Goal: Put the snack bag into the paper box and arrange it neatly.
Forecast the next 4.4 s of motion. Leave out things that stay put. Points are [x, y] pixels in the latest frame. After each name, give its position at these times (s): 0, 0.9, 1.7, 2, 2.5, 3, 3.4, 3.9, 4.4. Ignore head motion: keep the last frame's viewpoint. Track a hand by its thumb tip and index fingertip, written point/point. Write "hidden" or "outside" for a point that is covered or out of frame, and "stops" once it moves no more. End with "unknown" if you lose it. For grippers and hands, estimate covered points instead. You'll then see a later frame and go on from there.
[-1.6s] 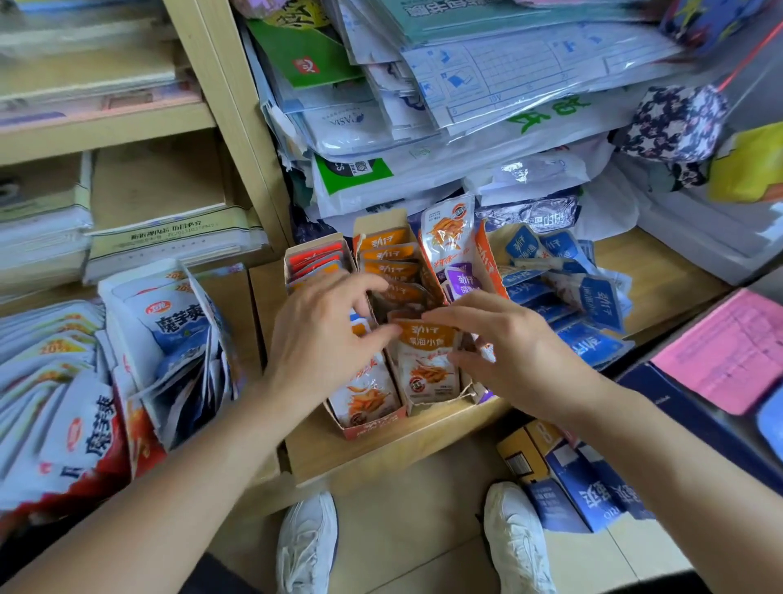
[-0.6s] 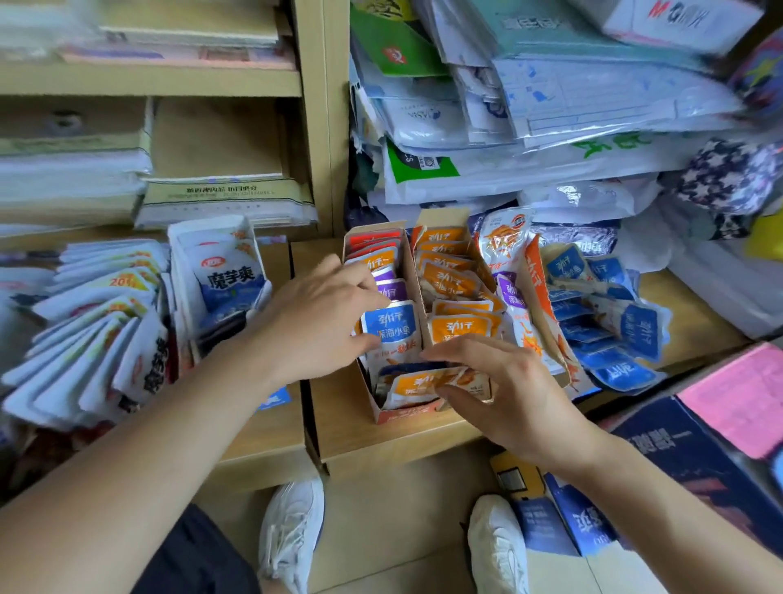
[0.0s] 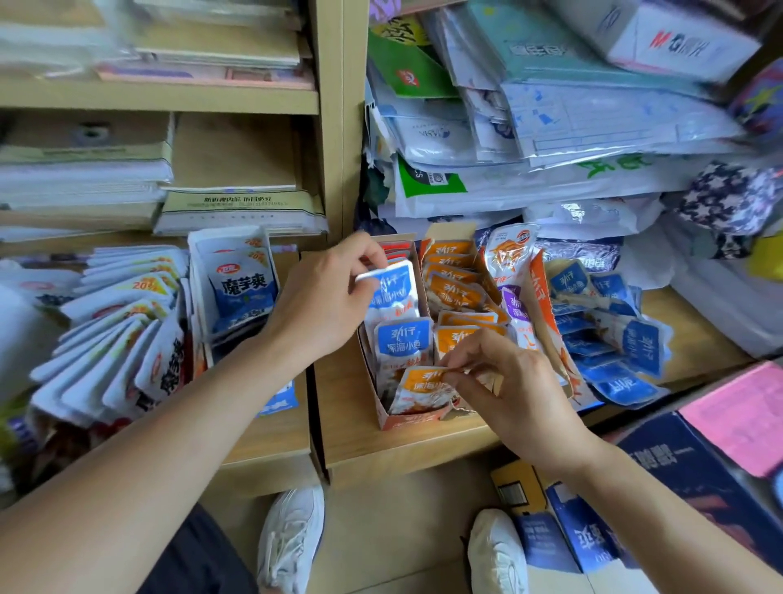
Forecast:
blue-topped snack packets: [391, 300] [400, 346] [366, 228] [356, 216] [403, 242] [490, 298] [569, 298] [680, 286] [603, 296]
orange-topped snack packet: [422, 389] [502, 349] [476, 380] [465, 393] hidden hidden hidden hidden hidden
orange-topped snack packet: hidden hidden [394, 363] [406, 352] [469, 361] [481, 380] [481, 380] [480, 358] [473, 368]
purple-topped snack packets: [411, 372] [411, 372] [411, 372] [411, 372] [411, 372] [411, 372] [411, 372] [411, 372] [407, 356]
left hand: [377, 275]/[380, 264] [391, 299]/[394, 294] [312, 197]/[311, 197] [300, 192]/[296, 190] [353, 206]/[354, 204] [463, 251]/[471, 238] [498, 331]/[509, 264] [475, 332]/[475, 312] [407, 299]/[409, 282]
right hand: [448, 377]/[449, 367] [527, 330]/[523, 317] [392, 369]/[402, 318] [401, 341]/[417, 326] [458, 354]/[464, 334] [516, 355]/[531, 283] [566, 324]/[561, 306] [686, 305]/[707, 277] [637, 317]/[615, 299]

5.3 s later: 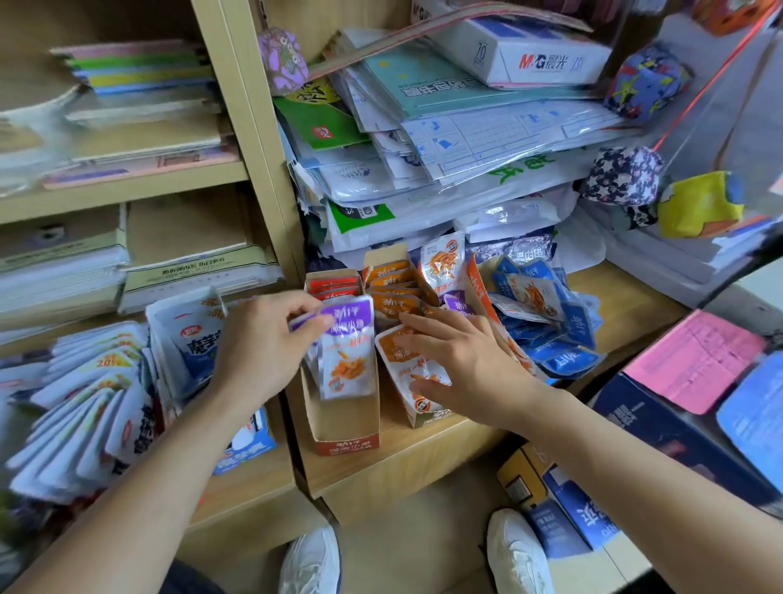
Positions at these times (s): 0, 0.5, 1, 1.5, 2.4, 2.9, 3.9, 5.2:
purple-topped snack packets: [344, 348] [348, 284] [464, 296] [516, 298] [608, 264] [579, 260] [484, 335] [489, 369]
orange-topped snack packet: hidden hidden hidden [458, 242] [474, 245] [393, 290] [427, 370] [424, 369]
left hand: [328, 314]/[323, 317] [302, 263]/[302, 276] [455, 324]/[440, 275] [456, 288]/[441, 252] [437, 231]/[429, 228] [370, 274]/[369, 268] [402, 355]/[416, 326] [344, 366]/[321, 360]
right hand: [410, 382]/[393, 334] [410, 311]/[423, 259] [481, 302]/[484, 291] [511, 305]/[503, 294] [582, 286]/[591, 261] [554, 280]/[562, 258] [482, 335]/[474, 297] [422, 395]/[412, 324]

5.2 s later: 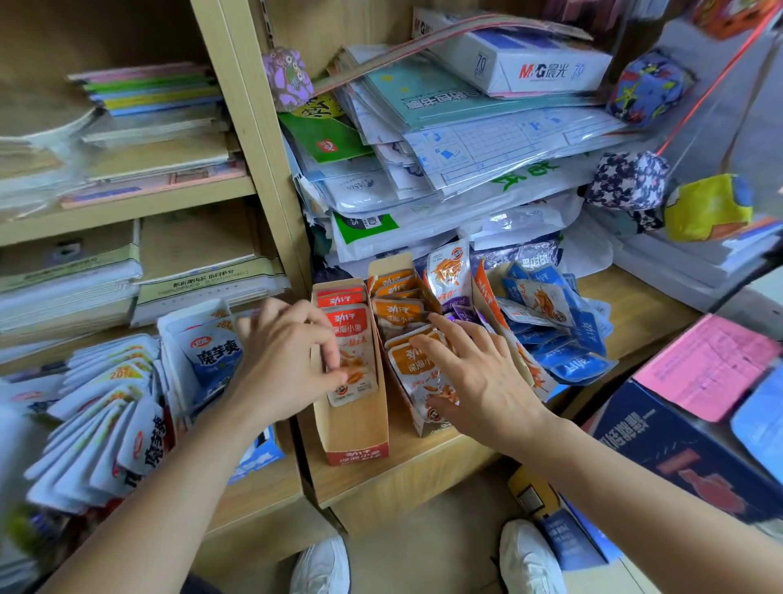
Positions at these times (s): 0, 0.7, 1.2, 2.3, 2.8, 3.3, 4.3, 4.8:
orange-topped snack packet: [422, 371] [422, 371] [422, 371] [422, 371] [422, 371] [422, 371] [422, 371] [422, 411]
orange-topped snack packet: hidden [378, 283] [455, 295] [451, 306] [451, 314] [445, 317] [434, 278] [456, 286]
orange-topped snack packet: hidden [349, 326] [349, 326] [376, 299] [401, 312] [363, 285] [467, 308] [491, 323]
left hand: [350, 375]/[327, 370] [345, 269]/[329, 260] [353, 327]/[345, 279] [345, 273]/[343, 271] [385, 289]/[383, 282] [335, 263]/[334, 260] [426, 284]/[414, 271] [428, 431]/[406, 401]
right hand: [428, 404]/[416, 333] [438, 332]/[455, 272] [478, 302]/[476, 295] [478, 327]/[464, 294] [482, 333]/[461, 303] [465, 328]/[445, 297] [461, 316]/[464, 295] [485, 320]/[491, 297]

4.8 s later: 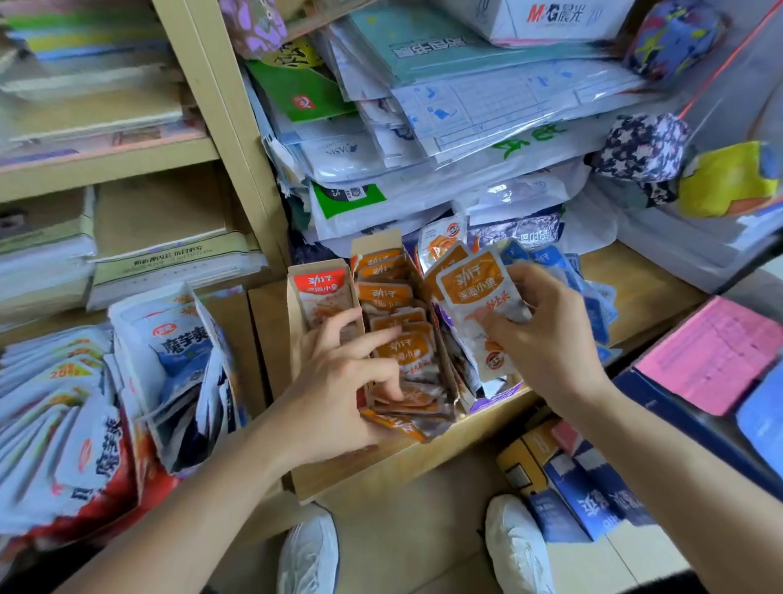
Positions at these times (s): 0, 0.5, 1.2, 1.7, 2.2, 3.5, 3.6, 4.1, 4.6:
orange-topped snack packet: [407, 419] [406, 375] [437, 401] [413, 369] [406, 356] [394, 337] [389, 337] [375, 316] [416, 366]
left hand: [415, 433]/[391, 398] [411, 386]/[390, 289] [409, 406]/[422, 356] [441, 390]/[410, 319] [433, 379]/[407, 332] [392, 341]/[374, 280] [391, 340]/[375, 282] [375, 318]/[362, 268] [408, 378]/[413, 320]
right hand: [481, 308]/[488, 282] [474, 308]/[480, 281] [477, 312]/[480, 282] [472, 311]/[478, 282] [481, 306]/[481, 276] [438, 369]/[419, 265] [453, 411]/[421, 283] [418, 355]/[420, 310] [456, 359]/[449, 310]

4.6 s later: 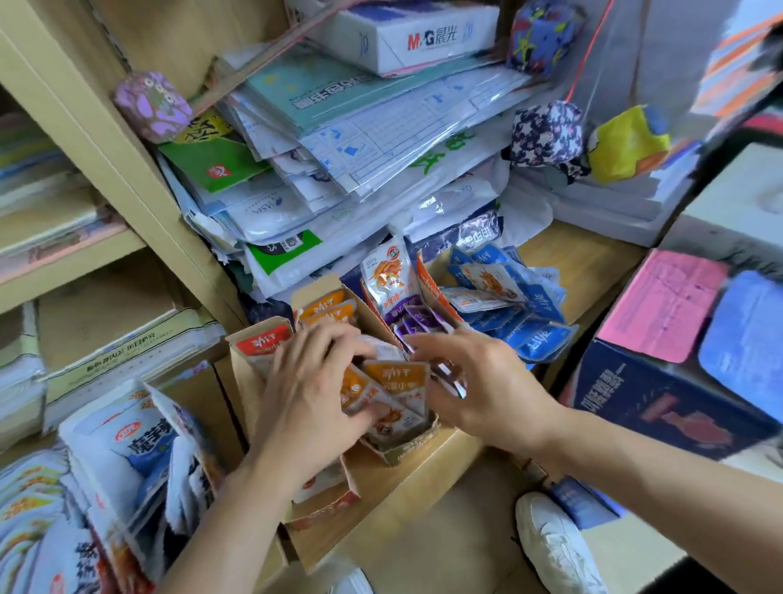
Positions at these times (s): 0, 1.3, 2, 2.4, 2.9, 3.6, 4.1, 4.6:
purple-topped snack packets: [425, 333] [450, 351] [470, 307] [487, 327] [472, 339] [485, 336] [498, 316] [453, 337]
orange-topped snack packet: [373, 402] [390, 401] stops
left hand: [384, 411]/[372, 352] [427, 364]/[420, 346] [407, 364]/[391, 367] [414, 354]/[376, 285] [401, 331]/[409, 315] [403, 358]/[401, 356] [407, 357]/[419, 338] [396, 334]/[384, 273]
right hand: [421, 380]/[402, 334] [458, 371]/[447, 331] [513, 309]/[507, 290] [531, 327]/[525, 317] [513, 338]/[502, 315] [523, 338]/[519, 320] [531, 323]/[534, 311] [490, 344]/[473, 328]

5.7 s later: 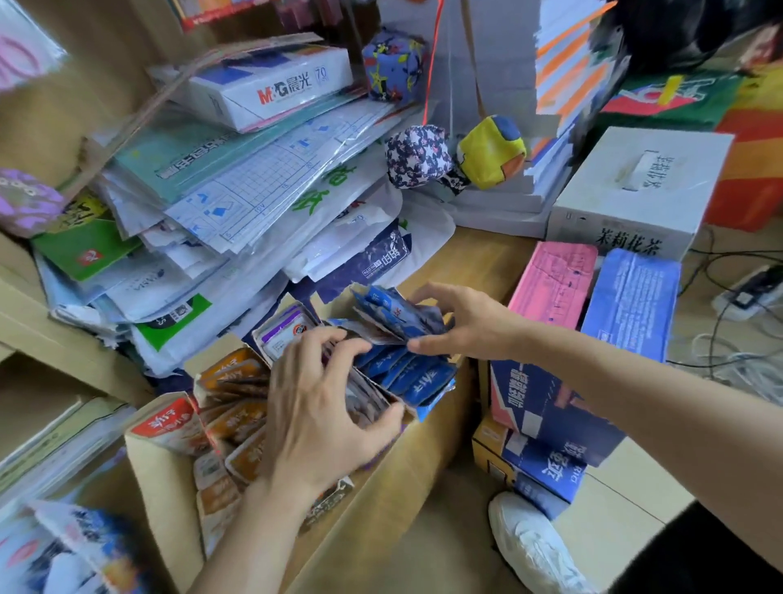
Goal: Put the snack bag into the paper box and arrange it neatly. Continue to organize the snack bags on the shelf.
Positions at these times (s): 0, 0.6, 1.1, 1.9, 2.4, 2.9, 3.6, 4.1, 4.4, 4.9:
bundle of blue snack packets: [404, 331] [408, 332] [396, 323] [381, 325] [391, 322] [383, 325] [365, 351] [389, 388] [389, 388] hidden
left hand: [396, 406]/[365, 352] [360, 337]/[353, 351] [345, 348]/[343, 352] [371, 359]/[368, 369] [385, 372]/[380, 347] [404, 361]/[398, 338] [283, 466]/[289, 452] outside outside outside
right hand: [407, 342]/[407, 305] [450, 329]/[421, 299] [430, 329]/[423, 296] [424, 328]/[400, 295] [450, 312]/[432, 291] [431, 342]/[406, 291] [409, 381]/[374, 339] outside outside unknown

